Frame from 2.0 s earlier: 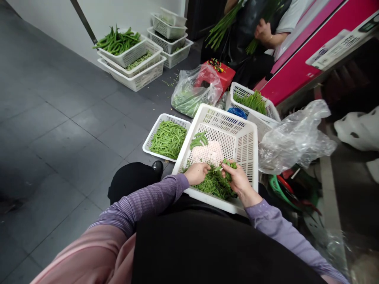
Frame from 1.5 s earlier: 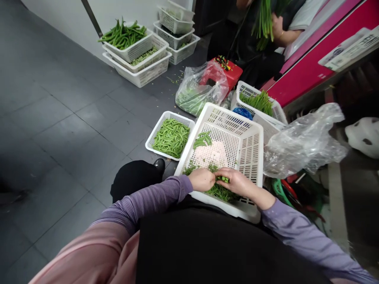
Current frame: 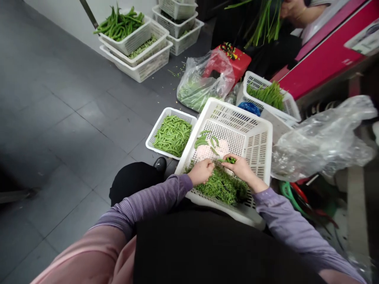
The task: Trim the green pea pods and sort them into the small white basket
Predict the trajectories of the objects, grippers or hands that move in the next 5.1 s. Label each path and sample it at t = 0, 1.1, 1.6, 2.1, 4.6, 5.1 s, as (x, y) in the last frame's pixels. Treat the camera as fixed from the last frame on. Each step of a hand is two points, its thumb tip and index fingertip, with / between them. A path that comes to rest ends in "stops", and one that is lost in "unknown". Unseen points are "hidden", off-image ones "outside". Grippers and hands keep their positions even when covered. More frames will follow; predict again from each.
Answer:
handful of green pea pods: (230, 160) (234, 176) (225, 177) (222, 146) hidden hidden
left hand: (214, 166)/(215, 170) (219, 182)/(219, 186) (215, 175)/(213, 180) (203, 192)/(202, 192) unknown
right hand: (221, 163)/(223, 161) (227, 174)/(228, 171) (216, 177)/(216, 176) (218, 137)/(218, 133) unknown

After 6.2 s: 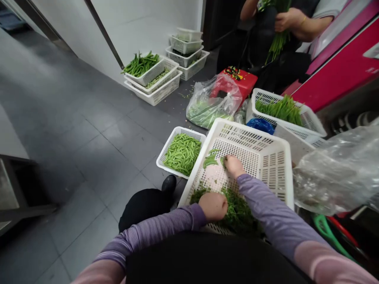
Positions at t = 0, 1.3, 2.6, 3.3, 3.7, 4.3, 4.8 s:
handful of green pea pods: (224, 161) (267, 226) (224, 170) (237, 215) (244, 207) (237, 198) (235, 192)
left hand: (226, 205)/(224, 208) (245, 233)/(246, 224) (220, 207)/(217, 206) (230, 217)/(227, 222) (233, 219)/(231, 206) (225, 209)/(222, 215) (218, 226)/(217, 229)
right hand: (226, 161)/(225, 160) (264, 231)/(267, 224) (223, 174)/(224, 174) (237, 217)/(234, 212) (240, 213)/(239, 209) (233, 187)/(234, 191) (211, 149)/(212, 149)

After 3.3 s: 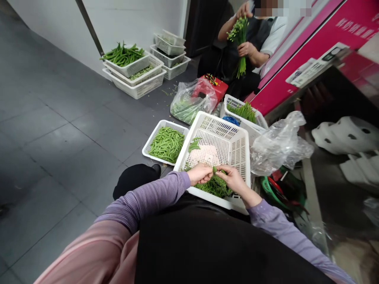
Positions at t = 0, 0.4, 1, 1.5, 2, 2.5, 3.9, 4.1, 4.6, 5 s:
handful of green pea pods: (216, 170) (220, 165) (216, 163) (214, 160) (213, 157) (218, 175) (209, 166) (215, 155) (198, 146) (207, 156)
left hand: (211, 174)/(210, 177) (214, 174)/(212, 169) (208, 168)/(206, 174) (202, 187)/(202, 191) (204, 159)/(206, 163) (210, 173)/(207, 174) (207, 160)/(206, 166) (204, 173)/(202, 177) (202, 177)/(199, 179) (201, 162)/(198, 163)
right hand: (216, 171)/(214, 170) (218, 167)/(217, 168) (213, 155)/(213, 159) (194, 136)/(195, 136) (209, 159)/(208, 159) (213, 176)/(216, 175) (207, 166)/(210, 169) (211, 148)/(211, 152) (198, 148)/(197, 149) (203, 152)/(204, 157)

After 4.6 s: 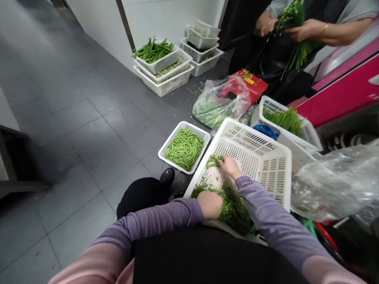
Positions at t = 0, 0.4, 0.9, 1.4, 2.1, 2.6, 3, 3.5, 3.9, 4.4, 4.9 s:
handful of green pea pods: (219, 159) (230, 181) (241, 206) (264, 244) (243, 219) (214, 161) (227, 177) (248, 204) (259, 204) (242, 201) (220, 163)
left hand: (220, 207)/(216, 206) (222, 188)/(218, 187) (231, 204)/(229, 203) (221, 188)/(221, 187) (237, 219)/(232, 225) (219, 207)/(224, 200) (222, 191)/(221, 196) (231, 203)/(231, 208) (237, 212)/(239, 206) (232, 201)/(228, 204) (222, 209)/(223, 206)
right hand: (218, 163)/(217, 162) (225, 174)/(226, 179) (236, 200)/(237, 202) (257, 237)/(253, 239) (237, 224)/(236, 225) (215, 162)/(213, 160) (223, 178)/(225, 177) (237, 205)/(246, 206) (249, 202)/(254, 203) (231, 206)/(234, 206) (222, 166)/(221, 164)

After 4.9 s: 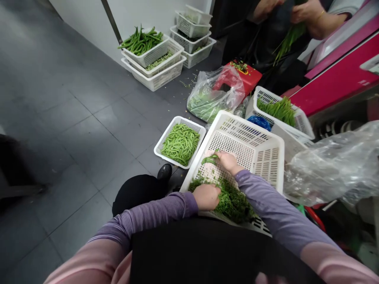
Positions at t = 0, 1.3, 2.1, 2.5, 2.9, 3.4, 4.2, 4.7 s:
handful of green pea pods: (216, 156) (249, 213) (238, 161) (220, 152) (235, 184) (260, 191) (236, 190) (211, 155)
left hand: (218, 201)/(219, 197) (219, 187)/(226, 180) (217, 204)/(218, 204) (216, 196)/(216, 195) (222, 182)/(223, 187) (215, 201)/(217, 199) (225, 188)/(223, 195) (214, 199)/(219, 197)
right hand: (218, 159)/(216, 157) (245, 210)/(238, 208) (232, 153)/(233, 157) (216, 156)/(219, 157) (229, 186)/(227, 184) (247, 191)/(248, 190) (225, 194)/(227, 194) (207, 157)/(210, 157)

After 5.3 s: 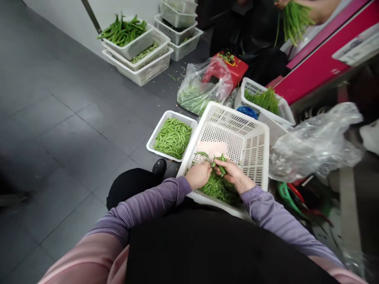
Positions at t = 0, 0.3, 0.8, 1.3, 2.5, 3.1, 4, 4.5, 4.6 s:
handful of green pea pods: (221, 166) (229, 180) (232, 188) (231, 167) (239, 194) (229, 192) (221, 173) (204, 119) (194, 115)
left hand: (211, 169)/(209, 170) (218, 180)/(216, 181) (217, 186)/(218, 184) (212, 183)/(215, 188) (211, 168)/(211, 172) (219, 191)/(214, 192) (213, 167)/(207, 171) (204, 192)/(204, 188) (206, 192)/(204, 190)
right hand: (214, 161)/(217, 163) (221, 175)/(223, 176) (225, 188)/(223, 186) (225, 158)/(224, 159) (232, 190)/(231, 187) (224, 200)/(224, 194) (215, 164)/(216, 166) (200, 113)/(201, 112) (191, 109)/(191, 109)

